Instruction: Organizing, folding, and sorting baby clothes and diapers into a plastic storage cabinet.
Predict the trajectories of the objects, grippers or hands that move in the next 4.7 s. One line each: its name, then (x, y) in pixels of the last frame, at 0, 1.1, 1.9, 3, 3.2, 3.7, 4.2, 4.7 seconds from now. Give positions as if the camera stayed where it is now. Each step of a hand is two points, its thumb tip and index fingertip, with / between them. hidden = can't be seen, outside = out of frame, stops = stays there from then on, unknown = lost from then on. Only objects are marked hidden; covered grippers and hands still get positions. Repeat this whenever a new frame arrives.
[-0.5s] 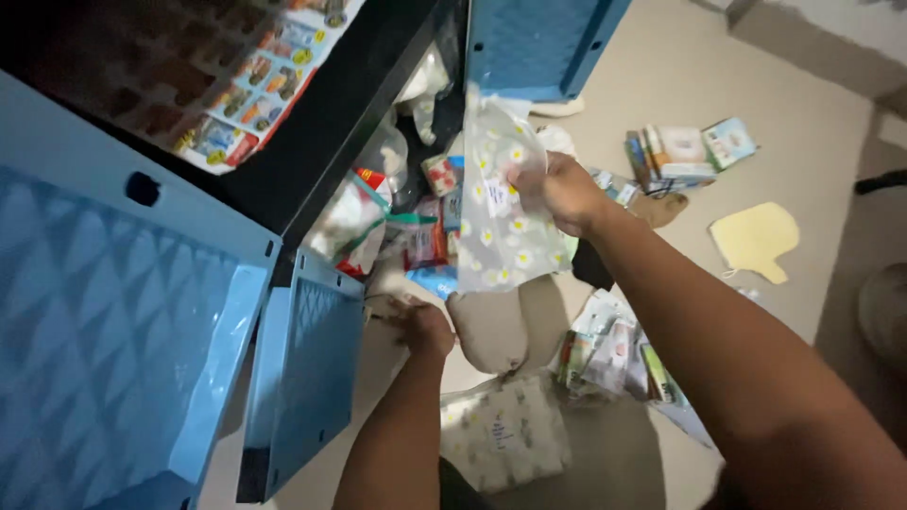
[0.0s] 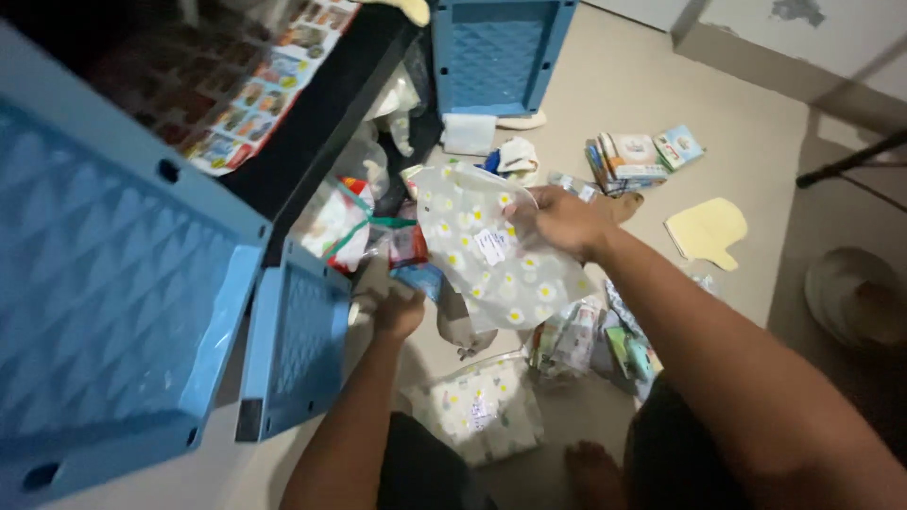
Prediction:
daisy-print plastic pouch: (496, 252) (479, 428) (465, 290) (451, 204) (451, 203) (432, 220) (421, 218) (392, 217)
frosted pouch with grey and yellow pattern: (482, 408) (432, 430) (411, 262) (430, 202) (428, 197) (405, 222) (394, 223) (353, 230)
clear bag with green zip: (336, 224) (336, 224) (336, 224) (315, 211) (309, 214) (371, 251) hidden hidden
left hand: (429, 297)/(415, 284) (392, 328)/(371, 321) (384, 310)/(384, 309) (314, 226)/(328, 223) (304, 233)/(319, 233) (390, 262)/(400, 250) (419, 320)/(403, 319) (450, 345)/(394, 324)
right hand: (505, 211)/(503, 221) (460, 418)/(446, 397) (448, 275)/(448, 259) (452, 191)/(450, 188) (454, 190)/(447, 189) (434, 198)/(429, 201) (424, 197)/(412, 189) (379, 193)/(363, 180)

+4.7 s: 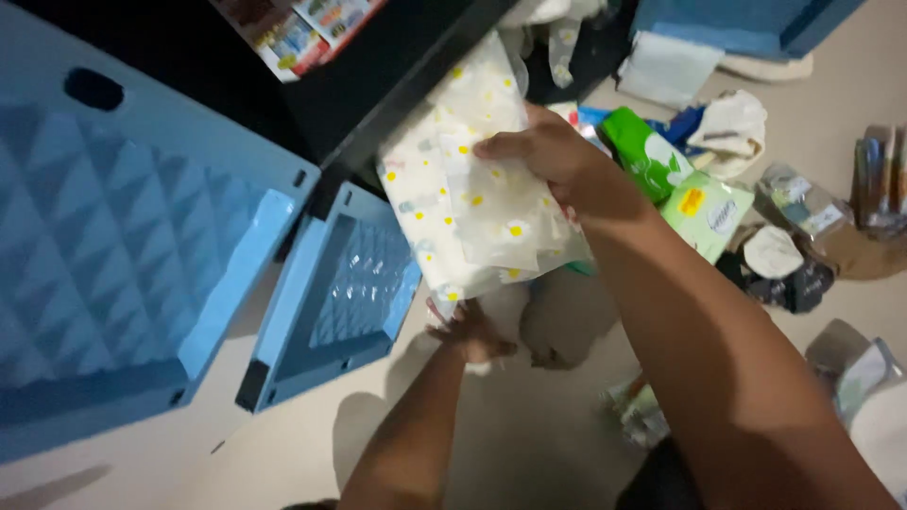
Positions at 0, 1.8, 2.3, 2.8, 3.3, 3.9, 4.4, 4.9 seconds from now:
daisy-print plastic pouch: (496, 181) outside stops
frosted pouch with grey and yellow pattern: (422, 198) outside outside outside outside outside hidden hidden
small red-and-white tissue pack: (564, 113) (564, 113) (559, 116) (540, 88) (525, 80) stops
flat white packet: (669, 69) (669, 69) (669, 69) (669, 69) (651, 80) (629, 65) (573, 63) (580, 53)
left hand: (521, 350)/(469, 295) (513, 351)/(451, 284) stops
right hand: (481, 148)/(470, 121) outside (540, 146)/(571, 106) (537, 115)/(555, 96) (655, 104)/(687, 69) (645, 87)/(655, 54) (595, 74)/(597, 58) (576, 94)/(592, 64)

